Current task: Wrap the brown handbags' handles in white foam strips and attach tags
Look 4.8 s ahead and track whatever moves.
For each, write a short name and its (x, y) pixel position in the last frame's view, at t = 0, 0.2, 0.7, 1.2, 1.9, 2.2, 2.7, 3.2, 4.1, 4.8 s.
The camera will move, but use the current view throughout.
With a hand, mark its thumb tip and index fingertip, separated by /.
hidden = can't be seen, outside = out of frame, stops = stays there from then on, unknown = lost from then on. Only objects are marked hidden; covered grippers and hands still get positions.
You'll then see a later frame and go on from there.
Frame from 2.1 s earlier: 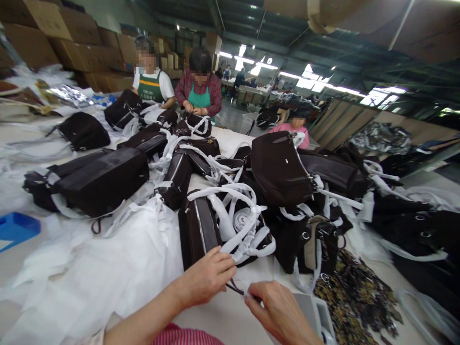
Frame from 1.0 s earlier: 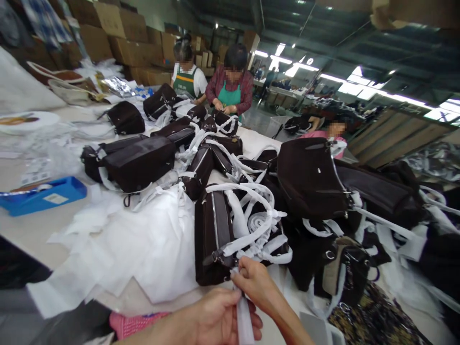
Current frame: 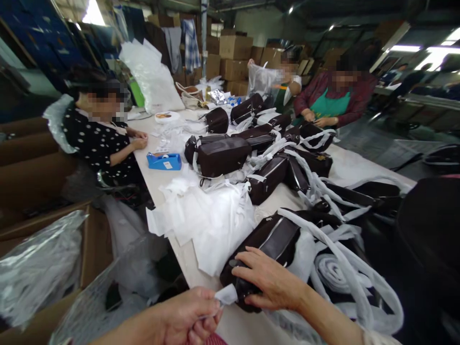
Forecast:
brown handbag with foam-wrapped handles: (267, 251) (268, 251) (274, 249) (277, 248) (274, 244) (276, 245) (281, 246) (286, 248) hidden (274, 239)
short white foam strip: (224, 297) (225, 289) (220, 302) (224, 284) (221, 285) (223, 291) (238, 304) (241, 306) hidden (232, 290)
left hand: (227, 312)/(217, 314) (228, 304)/(217, 308) (232, 292)/(227, 288) (238, 280)/(227, 277) (240, 267)/(235, 277) (245, 273)/(244, 288) (252, 281)/(259, 289) (269, 300)/(269, 307) (270, 267)/(265, 278) (256, 272)/(256, 284)
right hand: (248, 303)/(233, 276) (246, 289)/(237, 276) (242, 274)/(233, 269) (246, 282)/(235, 260) (246, 269)/(240, 259) (251, 277)/(244, 266) (261, 281)/(257, 279) (271, 306)/(261, 277) unknown

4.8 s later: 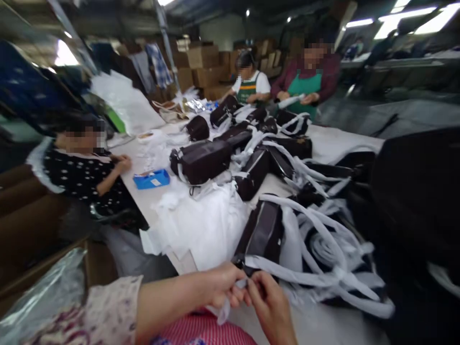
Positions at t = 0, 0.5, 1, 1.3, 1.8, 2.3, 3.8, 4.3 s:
short white foam strip: (230, 301) (229, 295) (225, 285) (222, 286) (219, 284) (221, 278) (231, 268) (232, 266)
left hand: (252, 276)/(253, 289) (253, 277)/(246, 283) (243, 268)/(241, 273) (241, 273)/(238, 265) (239, 275)/(239, 271) (247, 275)/(238, 272) (239, 269)/(236, 266) (235, 267)/(232, 271)
right hand: (248, 281)/(248, 289) (249, 284)/(240, 262) (245, 268)/(243, 271) (241, 266)/(241, 265) (245, 272)/(238, 268) (251, 280)/(247, 282) (241, 263)/(235, 261) (241, 269)/(231, 256)

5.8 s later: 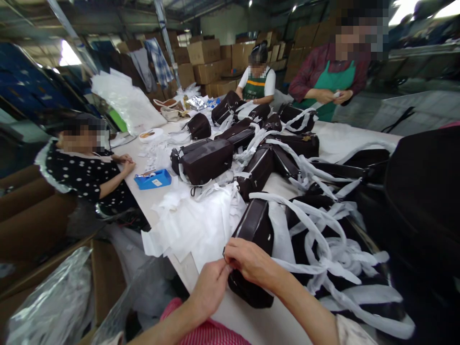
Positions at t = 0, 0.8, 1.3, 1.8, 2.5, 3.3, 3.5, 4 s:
brown handbag with foam-wrapped handles: (255, 241) (253, 243) (255, 239) (258, 244) (264, 238) (273, 245) (274, 249) (280, 252)
left hand: (232, 265)/(235, 277) (227, 268)/(229, 280) (227, 268)/(229, 281) (233, 275)/(235, 280) (242, 275)/(237, 275) (251, 264)/(249, 268) (249, 267)/(252, 271) (253, 270)/(255, 275)
right hand: (237, 264)/(231, 268) (231, 262)/(224, 259) (234, 266)/(220, 256) (239, 269)/(230, 269) (242, 274)/(233, 262) outside/(356, 344) unknown

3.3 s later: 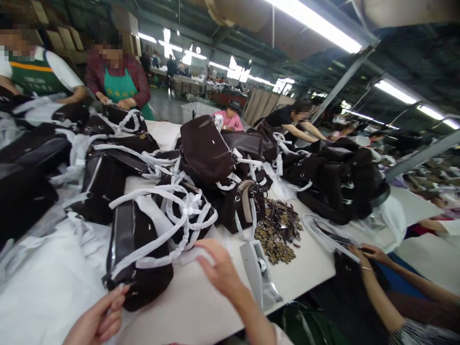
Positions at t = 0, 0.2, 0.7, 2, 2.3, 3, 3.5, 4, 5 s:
brown handbag with foam-wrapped handles: (138, 247) (141, 249) (146, 247) (148, 245) (132, 256) (124, 259) (123, 257) (124, 260) (119, 275)
short white foam strip: hidden hidden hidden hidden hidden (129, 303) (124, 312) outside hidden
left hand: (123, 286)/(123, 292) (124, 290)/(128, 290) (129, 287)/(132, 289) (139, 285)/(141, 288) (134, 289)/(139, 293) (124, 292)/(129, 311) (126, 296)/(123, 317) (112, 311)/(107, 328) (94, 342)/(88, 337)
right hand: (200, 259)/(195, 251) (280, 271)/(279, 278) unknown

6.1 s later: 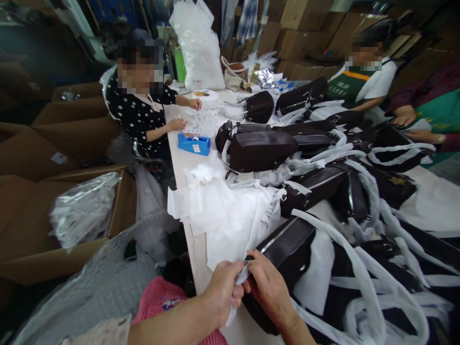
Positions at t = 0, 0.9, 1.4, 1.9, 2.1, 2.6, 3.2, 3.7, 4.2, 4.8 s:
short white foam strip: (238, 285) (240, 279) (245, 279) (250, 284) (249, 284) hidden hidden (233, 308) (235, 306) (226, 301)
left hand: (243, 262)/(242, 271) (247, 275)/(243, 277) (248, 277)/(247, 279) (248, 282)/(250, 287) (248, 282)/(249, 286) (249, 283)/(249, 286) (253, 280)/(251, 283) (251, 285)/(248, 279) (252, 283)/(250, 282) (249, 280)/(247, 273)
right hand: (253, 273)/(245, 275) (262, 288)/(247, 264) (259, 283)/(246, 259) (252, 260)/(240, 265) (256, 267)/(238, 268) (254, 257)/(242, 267) (248, 276)/(247, 271) (262, 287)/(261, 298) (262, 306)/(253, 307) (263, 298)/(254, 295)

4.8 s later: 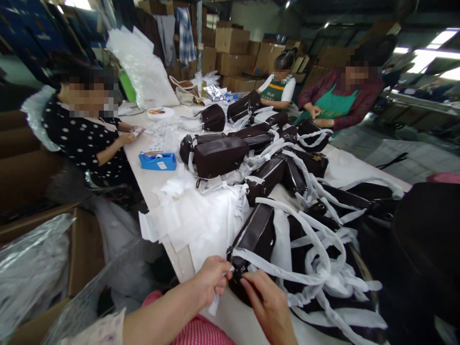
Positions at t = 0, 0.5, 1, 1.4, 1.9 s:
short white foam strip: (216, 299) (221, 297) (220, 292) (226, 253) (219, 268)
left hand: (232, 271)/(229, 266) (228, 271)/(231, 269) (229, 263)/(228, 268) (224, 257)/(224, 266) (218, 264)/(224, 265)
right hand: (243, 280)/(237, 281) (237, 268)/(233, 267) (235, 270)/(231, 268) (226, 262)/(228, 268) (223, 265)/(226, 258)

